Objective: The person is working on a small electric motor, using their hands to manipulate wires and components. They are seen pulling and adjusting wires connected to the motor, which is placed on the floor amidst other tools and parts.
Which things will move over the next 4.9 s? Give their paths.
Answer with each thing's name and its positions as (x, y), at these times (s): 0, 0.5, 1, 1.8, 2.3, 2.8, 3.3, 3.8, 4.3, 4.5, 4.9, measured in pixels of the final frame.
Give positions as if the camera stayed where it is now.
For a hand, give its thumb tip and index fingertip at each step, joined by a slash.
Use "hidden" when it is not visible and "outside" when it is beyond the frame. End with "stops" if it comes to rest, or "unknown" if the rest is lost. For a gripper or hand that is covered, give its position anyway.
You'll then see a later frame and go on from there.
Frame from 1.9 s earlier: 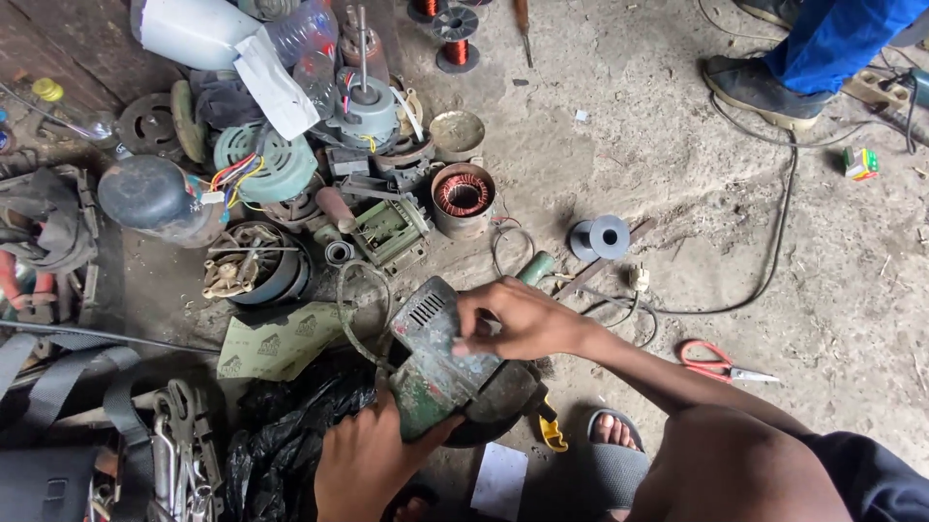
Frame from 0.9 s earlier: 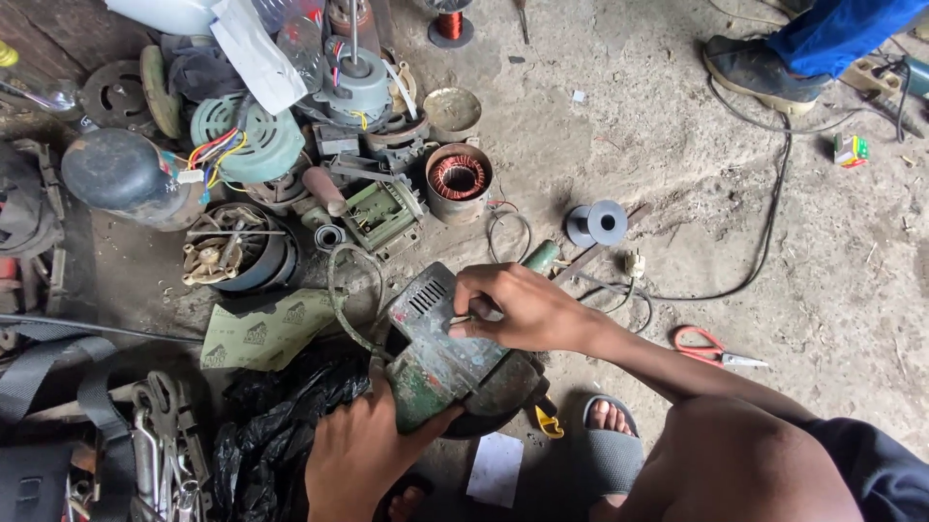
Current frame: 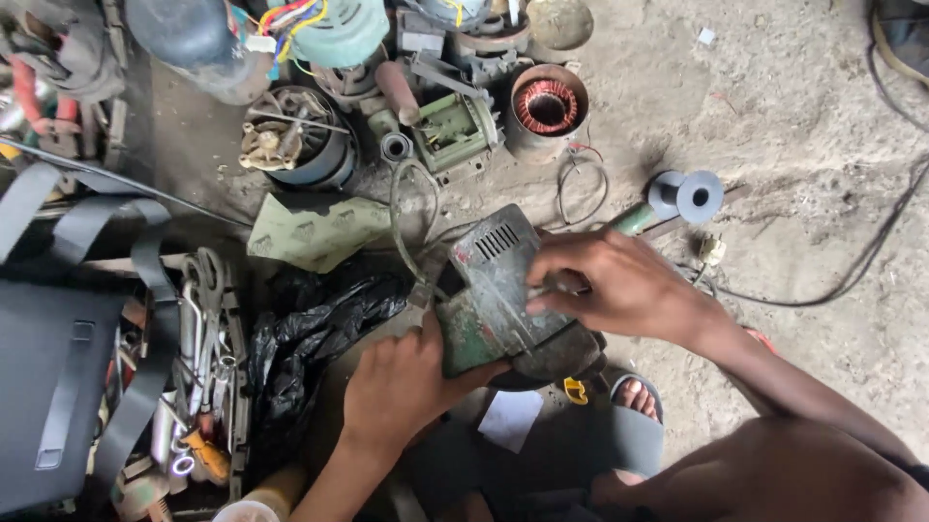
green and grey electric power tool: (498, 307) (498, 309) (497, 302) (499, 336) (523, 320) (519, 323) (523, 322) (521, 307) (506, 309) (506, 309) (527, 312)
small folded piece of sandpaper: (536, 291) (526, 288) (518, 252) (552, 245) (549, 281) (523, 261) (521, 251) (520, 253) (527, 263) (525, 262) (525, 270)
left hand: (501, 367)/(421, 339) (501, 373)/(425, 347) (498, 377)/(421, 350) (503, 373)/(494, 290) (507, 356)/(515, 274) (501, 376)/(502, 290) (512, 385)/(512, 307) (541, 401)/(529, 328) (566, 411)/(548, 360) (562, 399)/(546, 351) (543, 373)/(525, 329)
right hand: (533, 308)/(536, 293) (530, 300)/(530, 293) (514, 260)/(521, 250) (559, 262)/(545, 237) (562, 303)/(541, 283) (543, 275)/(521, 263) (535, 267)/(518, 249) (535, 266)/(520, 255) (539, 279)/(524, 263) stops

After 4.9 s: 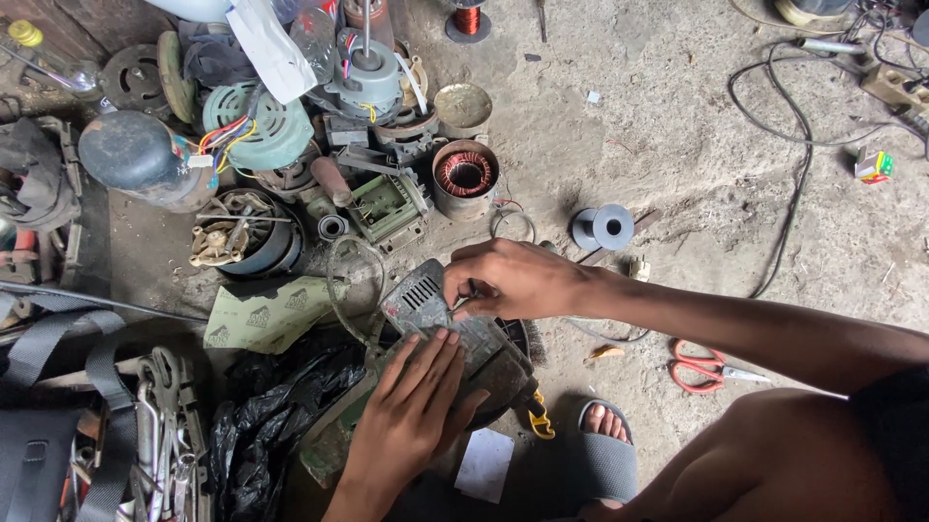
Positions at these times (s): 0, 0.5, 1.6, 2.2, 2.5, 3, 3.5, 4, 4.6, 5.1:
green and grey electric power tool: (459, 339) (453, 346) (450, 343) (453, 360) (450, 347) (451, 353) (451, 344) stops
small folded piece of sandpaper: (459, 304) (458, 311) (469, 282) (462, 302) (458, 312) (452, 328) (449, 320) (439, 295) (437, 323) (450, 261)
left hand: (480, 393)/(458, 354) (462, 373)/(438, 333) (454, 400)/(385, 354) (450, 404)/(390, 364) (442, 401)/(387, 360) (439, 406)/(385, 370) (436, 399)/(381, 381) (433, 406)/(381, 381) (429, 396)/(372, 361) (433, 395)/(372, 360)
right hand: (473, 317)/(455, 301) (467, 327)/(455, 308) (468, 294)/(484, 280) (474, 339)/(478, 321) (461, 332)/(469, 313) (455, 330)/(456, 322) (452, 319)/(454, 317) (441, 299)/(448, 294) (447, 330)/(451, 317) (451, 277)/(460, 271)

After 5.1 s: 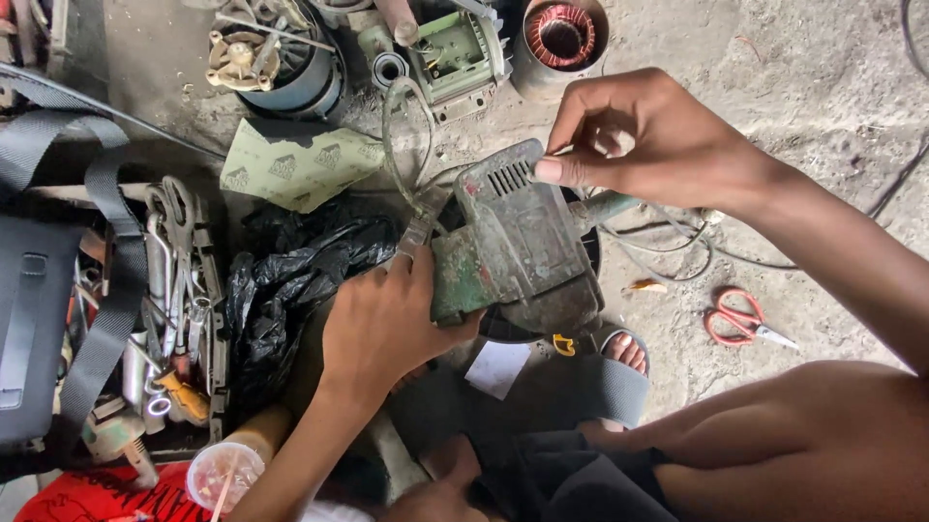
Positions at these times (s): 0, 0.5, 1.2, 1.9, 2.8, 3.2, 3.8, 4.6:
small folded piece of sandpaper: (552, 155) (523, 227) (520, 251) (541, 271) (540, 292) (574, 265) (567, 276) (535, 244)
left hand: (474, 308)/(412, 256) (532, 291)/(489, 242) (507, 268)/(510, 257) (532, 301)/(524, 279) (516, 306)/(516, 293) (539, 286)/(535, 266) (558, 310)/(561, 300) (521, 275)/(523, 264)
right hand: (546, 177)/(560, 171) (544, 233)/(542, 216) (539, 251)/(539, 243) (559, 264)/(560, 271) (578, 292)/(598, 279) (607, 302)/(661, 257) (723, 267)/(832, 198) (551, 266)/(536, 241)

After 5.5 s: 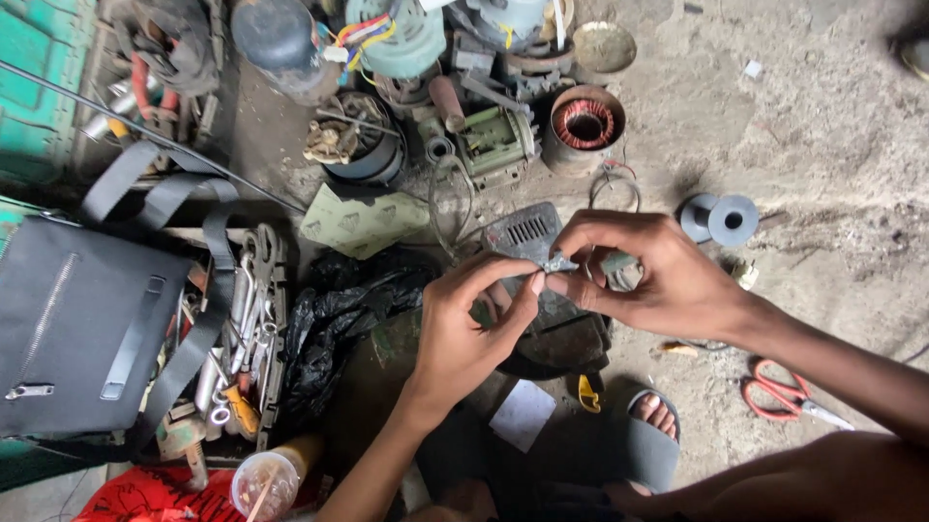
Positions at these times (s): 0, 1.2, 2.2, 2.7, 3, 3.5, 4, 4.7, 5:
small folded piece of sandpaper: (556, 265) (568, 276) (554, 271) (554, 262) (546, 269) (531, 260) (540, 267) (540, 289) (535, 273)
left hand: (538, 278)/(544, 271) (547, 291)/(544, 272) (531, 290)/(523, 269) (542, 292)/(517, 251) (524, 281)/(522, 267) (499, 286)/(504, 267) (502, 359)/(447, 295) (501, 354)/(447, 302) (497, 352)/(448, 303)
right hand: (565, 282)/(558, 267) (583, 298)/(576, 276) (579, 284)/(577, 270) (583, 271)/(581, 259) (563, 278)/(565, 227) (554, 270)/(552, 254) (545, 272)/(549, 265) (549, 294)/(556, 286) (540, 277)/(548, 274)

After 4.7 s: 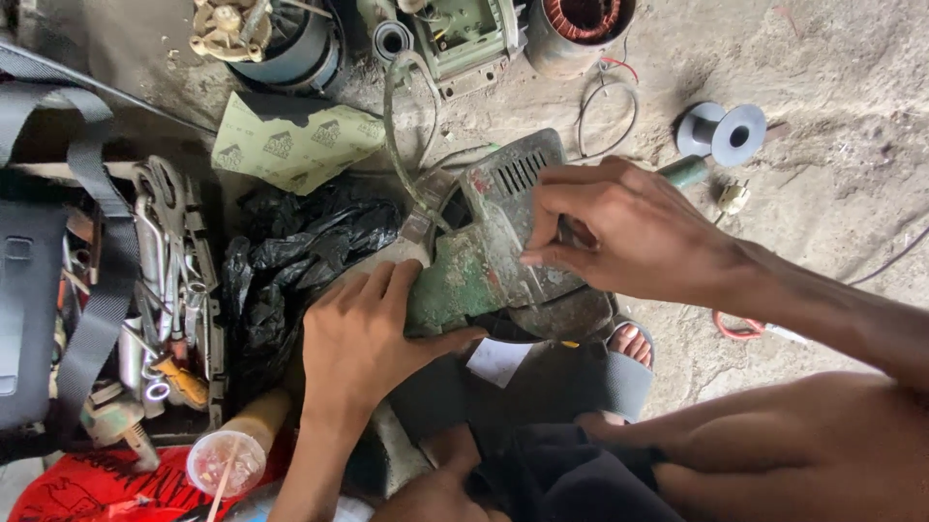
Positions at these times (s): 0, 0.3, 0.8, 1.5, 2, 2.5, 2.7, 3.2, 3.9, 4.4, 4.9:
green and grey electric power tool: (495, 264) (498, 259) (496, 265) (499, 264) (496, 265) (501, 271) (504, 270) (507, 278) (473, 263) (491, 273) (505, 283)
small folded piece of sandpaper: (528, 252) (522, 233) (520, 235) (529, 251) (526, 254) (525, 251) (518, 228) (516, 222) (513, 227) (523, 228) (518, 218)
left hand: (479, 327)/(408, 269) (474, 326)/(410, 272) (476, 326)/(406, 273) (473, 336)/(406, 284) (472, 337)/(399, 282) (469, 331)/(399, 282) (471, 338)/(407, 276) (471, 331)/(395, 261) (424, 299)/(394, 252) (456, 338)/(404, 253) (481, 347)/(409, 235)
right hand: (539, 258)/(549, 250) (527, 237)/(540, 236) (528, 240)/(547, 232) (537, 245)/(545, 241) (531, 249)/(542, 243) (528, 247)/(548, 240) (525, 246)/(541, 234) (516, 241)/(536, 213) (522, 238)/(538, 214) (523, 246)/(541, 227) (526, 244)/(540, 222)

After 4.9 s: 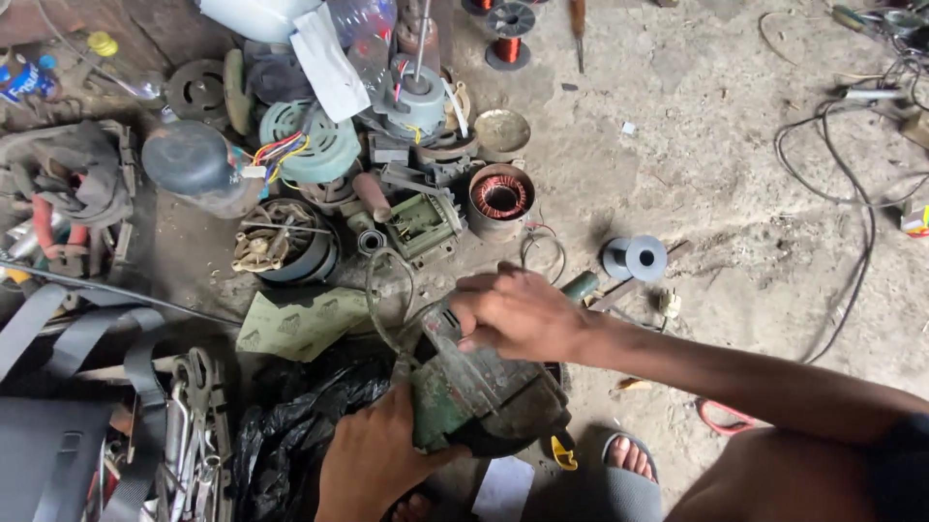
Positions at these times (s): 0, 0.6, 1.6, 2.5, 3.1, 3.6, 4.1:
green and grey electric power tool: (464, 389) (463, 373) (463, 371) (463, 370) (460, 367) (465, 366) (471, 361)
small folded piece of sandpaper: (466, 338) (477, 364) (484, 365) (477, 354) (462, 324) stops
left hand: (463, 452)/(394, 365) (457, 436)/(396, 387) (453, 426)/(400, 389) (449, 424)/(398, 375) (446, 421)/(398, 379) (445, 424)/(395, 365) (450, 429)/(403, 379)
right hand: (476, 356)/(481, 338) (482, 358)/(490, 346) (485, 361)/(491, 347) (484, 365)/(491, 344) (465, 351)/(464, 325) (485, 343)/(468, 340) (474, 333)/(466, 320)

